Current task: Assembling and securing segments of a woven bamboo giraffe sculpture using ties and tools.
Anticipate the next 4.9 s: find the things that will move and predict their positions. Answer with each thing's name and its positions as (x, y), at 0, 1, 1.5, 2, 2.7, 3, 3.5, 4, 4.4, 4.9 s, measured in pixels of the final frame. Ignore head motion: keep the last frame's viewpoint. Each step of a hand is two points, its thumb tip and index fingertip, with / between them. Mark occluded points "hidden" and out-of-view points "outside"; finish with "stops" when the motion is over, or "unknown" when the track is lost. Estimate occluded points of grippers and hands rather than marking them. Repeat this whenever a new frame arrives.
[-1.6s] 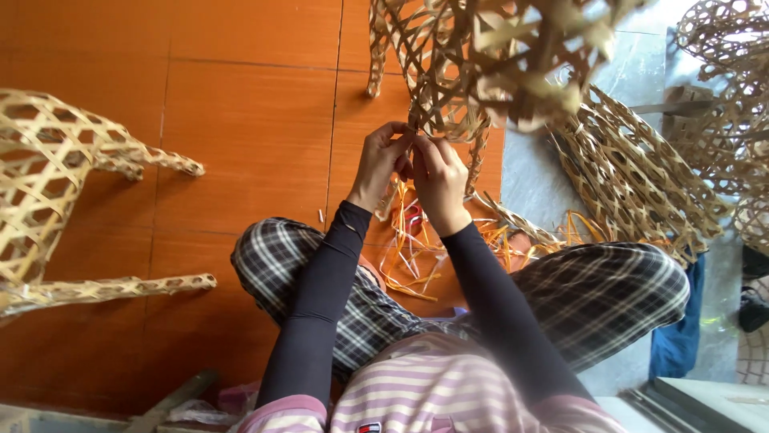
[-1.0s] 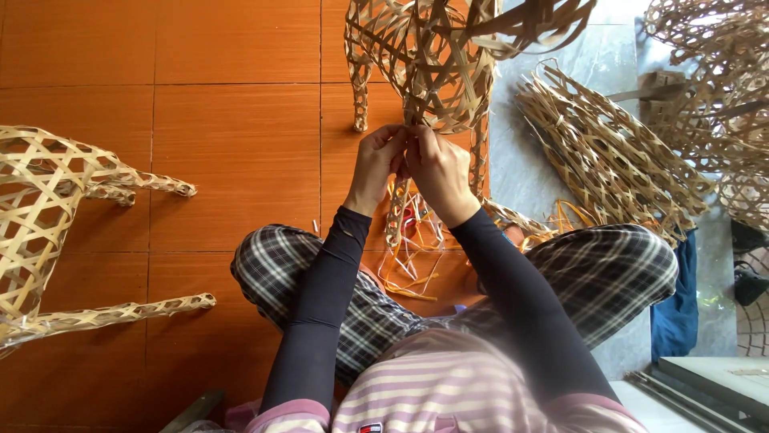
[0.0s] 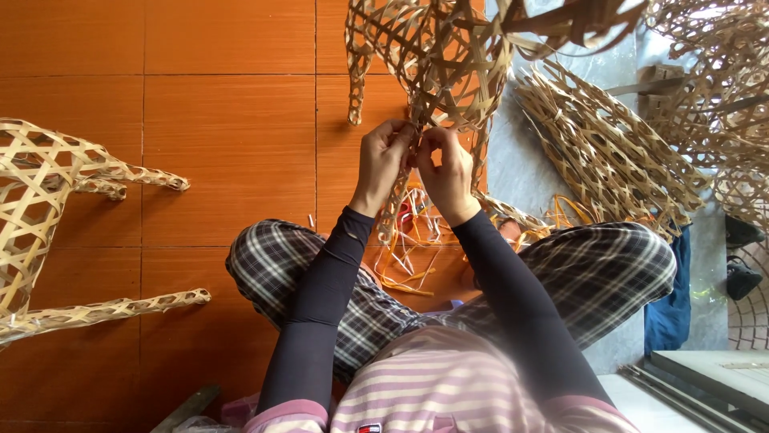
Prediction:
woven bamboo giraffe with legs: (442, 63) (432, 64) (427, 61) (421, 60) (381, 70) (372, 84) (368, 87) (365, 77) stops
white plastic tie strip: hidden (417, 128) (414, 128) (413, 126) (384, 113) (377, 127) (370, 155) (350, 166) (370, 168) (354, 166)
left hand: (407, 125)/(417, 130) (404, 124)/(407, 124) (411, 131)/(407, 114) (399, 120)/(394, 116) (361, 114)/(362, 120) (368, 123)/(358, 140) (375, 138)/(370, 135) (370, 132)/(363, 133) (363, 124)/(364, 126) (345, 127)/(345, 131)
right hand: (425, 142)/(431, 136) (423, 139)/(426, 130) (419, 137)/(424, 132) (406, 144)/(406, 144) (418, 116)/(419, 118) (398, 134)/(397, 130) (383, 180)/(386, 177) (379, 132)/(375, 126) (372, 134)/(366, 117) (382, 139)/(381, 133)

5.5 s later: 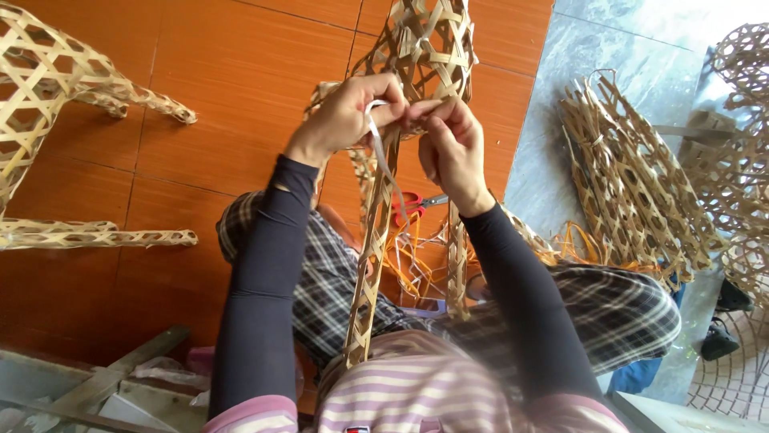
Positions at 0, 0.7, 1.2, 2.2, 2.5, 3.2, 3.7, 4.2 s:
woven bamboo giraffe with legs: (421, 60) (424, 75) (431, 72) (444, 72) (445, 70) (427, 70) stops
white plastic tie strip: (380, 150) (381, 154) (443, 127) (449, 120) (447, 170) (432, 170) (425, 131) (435, 129)
left hand: (406, 109)/(398, 118) (403, 123)/(393, 136) (422, 135)/(420, 132) (410, 119)/(415, 79) (406, 116)/(420, 81) (394, 117)/(400, 125) (394, 119)/(391, 118) (387, 130)/(383, 139)
right hand: (431, 118)/(431, 125) (425, 166)/(429, 161) (438, 143)/(439, 142) (415, 133)/(418, 123) (422, 130)/(416, 128) (427, 136)/(423, 132) (427, 156)/(424, 151) (448, 137)/(437, 130)

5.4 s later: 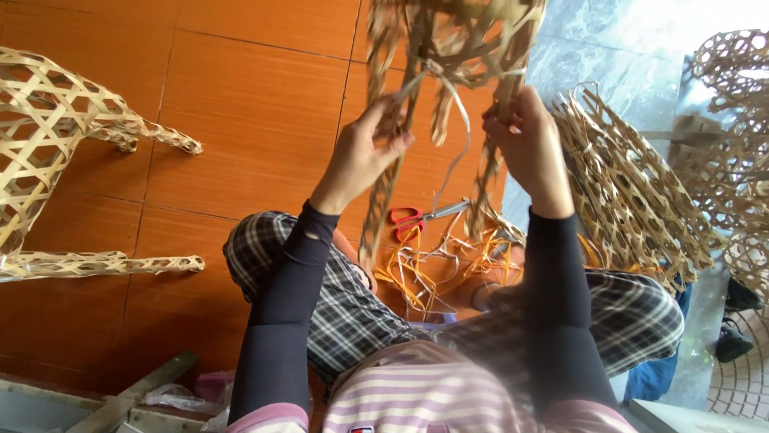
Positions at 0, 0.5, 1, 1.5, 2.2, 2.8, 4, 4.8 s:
woven bamboo giraffe with legs: (451, 42) (456, 77) (450, 42) (450, 42) (450, 42) (450, 42) (450, 42) (375, 65)
red-handled scissors: (421, 218) (421, 218) (421, 218) (414, 198) (427, 229) (443, 222) (419, 223) (415, 257)
white plastic tie strip: (457, 106) (457, 106) (457, 106) (457, 106) (457, 106) (385, 189) (363, 236) (363, 236)
left hand: (411, 137)/(395, 85) (398, 125)/(394, 95) (378, 127)/(371, 94) (365, 137)/(361, 126) (419, 117)/(382, 105) (389, 121)/(384, 122) (380, 183)/(366, 176) (385, 123)/(403, 121)
right hand: (487, 125)/(497, 112) (461, 117)/(458, 108) (450, 204)/(448, 205) (399, 226)/(404, 225) (424, 227)/(431, 225) (452, 235)/(456, 227) (419, 237)/(431, 235) (398, 157)/(406, 142)

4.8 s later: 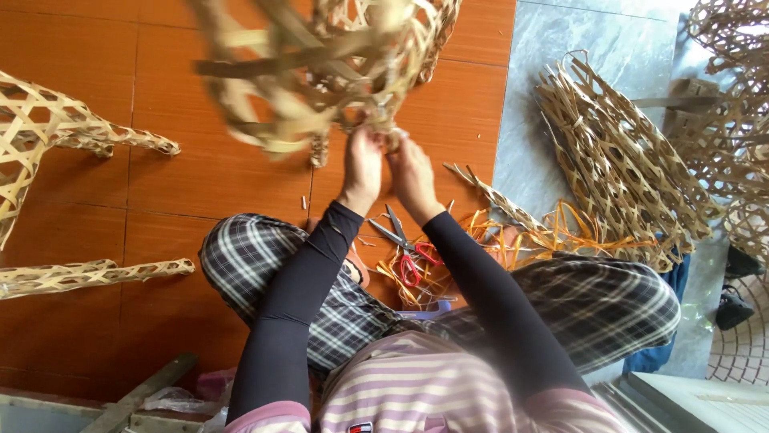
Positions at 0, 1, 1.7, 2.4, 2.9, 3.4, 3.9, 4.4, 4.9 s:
woven bamboo giraffe with legs: (354, 66) (384, 72) (378, 60) (460, 81) (430, 101) (414, 61) (425, 13) (418, 10) (326, 34)
left hand: (372, 121)/(390, 117) (332, 131)/(353, 124) (387, 126)/(402, 114) (397, 142)/(389, 118) (354, 152)/(345, 129) (411, 130)/(408, 115) (416, 105)/(422, 94) (434, 96)/(435, 90) (313, 109)/(328, 113)
right hand: (389, 154)/(395, 138) (488, 130)/(504, 113) (411, 156)/(438, 106) (460, 144)/(461, 125) (459, 204)/(459, 193) (437, 232)/(436, 231) (439, 230)/(433, 228) (419, 242)/(412, 236) (429, 238)/(425, 234)

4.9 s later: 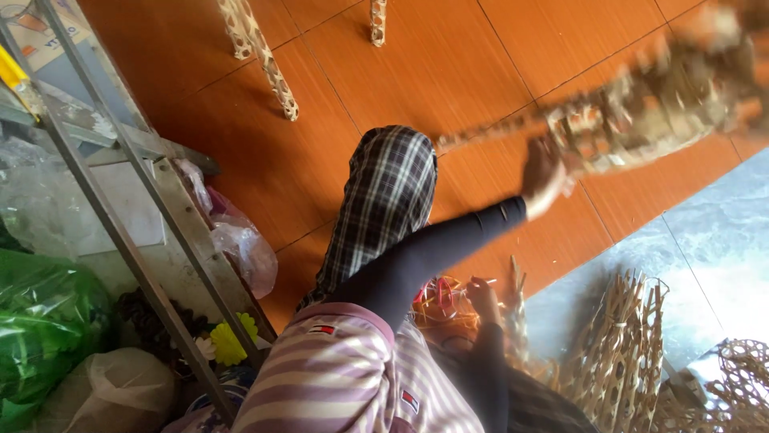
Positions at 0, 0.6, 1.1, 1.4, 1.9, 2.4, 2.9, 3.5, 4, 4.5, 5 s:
woven bamboo giraffe with legs: (637, 108) (407, 38) (359, 16) outside outside (353, 74) stops
legless woven bamboo giraffe body: hidden hidden hidden hidden hidden hidden hidden outside outside outside (752, 298)
left hand: (559, 135)/(556, 147) (320, 27)/(330, 25) (270, 22)/(277, 13) outside outside (348, 42)/(348, 35) (530, 254)/(539, 246) (464, 184)/(478, 172) (511, 213)/(521, 199) (534, 229)/(547, 215) (672, 222)/(656, 229)
right hand: (468, 283)/(467, 277) (461, 306)/(460, 297) (465, 312)/(462, 302) (470, 320)/(468, 310) (474, 317)/(466, 313) (536, 337)/(532, 327) outside outside outside outside (609, 301)/(637, 293)

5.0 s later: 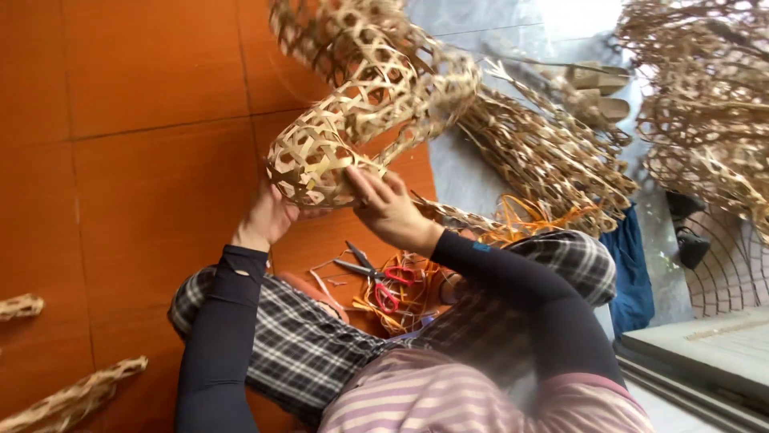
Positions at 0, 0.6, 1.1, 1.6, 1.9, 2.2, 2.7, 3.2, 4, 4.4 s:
legless woven bamboo giraffe body: (373, 102) (348, 117) (253, 129) (245, 138) (257, 143) (259, 140) (268, 141) (272, 137) (272, 136) (281, 139)
red-handled scissors: (374, 275) (374, 275) (379, 279) (369, 240) (375, 243) (386, 234) (358, 172) (348, 143) (378, 158) (383, 211)
left hand: (268, 159)/(302, 148) (257, 179)/(273, 177) (184, 182)/(165, 159) (162, 204)/(143, 174) (166, 206)/(154, 177) (171, 203)/(159, 175) (178, 208)/(164, 180) (179, 208)/(167, 180) (176, 203)/(168, 179) (200, 202)/(189, 176)
right hand: (357, 210)/(348, 190) (325, 241)/(307, 215) (387, 306)/(390, 296) (373, 253)/(387, 231) (378, 250)/(387, 250) (383, 239)/(382, 240) (360, 175)/(354, 177) (348, 141)/(344, 155) (366, 158)/(366, 164) (359, 180)/(335, 194)

